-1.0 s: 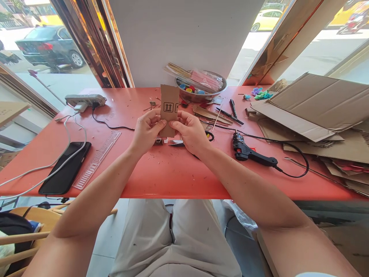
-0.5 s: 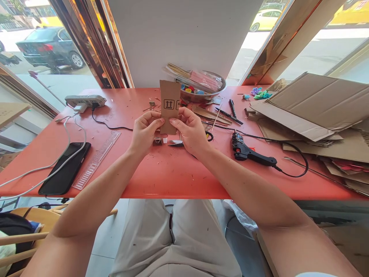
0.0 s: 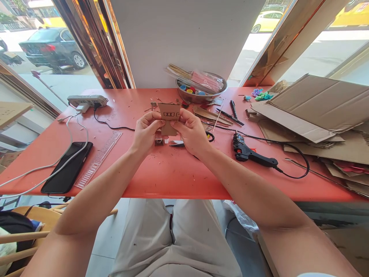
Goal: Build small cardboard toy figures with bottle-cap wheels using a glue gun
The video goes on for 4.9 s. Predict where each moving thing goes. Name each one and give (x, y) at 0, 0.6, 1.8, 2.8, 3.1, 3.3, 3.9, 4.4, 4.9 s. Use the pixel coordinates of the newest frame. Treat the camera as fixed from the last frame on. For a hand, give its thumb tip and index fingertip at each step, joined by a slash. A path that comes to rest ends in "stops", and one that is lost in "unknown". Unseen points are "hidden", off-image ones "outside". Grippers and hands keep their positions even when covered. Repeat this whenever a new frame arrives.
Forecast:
printed brown cardboard strip: (170, 119) (185, 123) (179, 136) (166, 141) (160, 129) (160, 131) (174, 114) (166, 125) (160, 130)
left hand: (166, 123)/(159, 121) (178, 114)/(174, 128) (185, 125)/(169, 134) (180, 117)/(160, 137) (162, 105)/(147, 127) (165, 101)/(151, 125) (172, 125)/(168, 114) (157, 131)/(155, 118) (153, 141)/(157, 136)
right hand: (167, 124)/(168, 119) (171, 122)/(173, 119) (163, 119)/(186, 127) (164, 115)/(180, 134) (167, 121)/(159, 120) (165, 128)/(153, 118) (168, 109)/(176, 124) (168, 123)/(161, 125) (161, 131)/(157, 136)

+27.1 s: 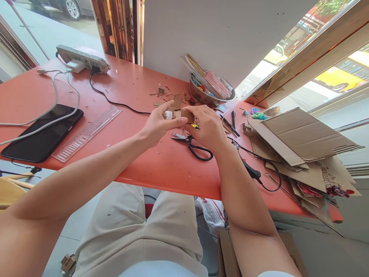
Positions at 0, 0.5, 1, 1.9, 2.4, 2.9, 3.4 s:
printed brown cardboard strip: (187, 115) (187, 115) (186, 113) (188, 110) (188, 110) (187, 109) (184, 108)
left hand: (190, 120)/(181, 104) (190, 120)/(184, 112) (193, 112)/(189, 115) (184, 114)/(182, 110) (183, 113)/(183, 107) (181, 114)/(183, 107) (176, 113)/(178, 107)
right hand: (176, 124)/(177, 112) (175, 123)/(175, 110) (171, 121)/(180, 105) (177, 117)/(181, 98) (176, 116)/(180, 96) (175, 116)/(179, 96) (173, 117)/(177, 96)

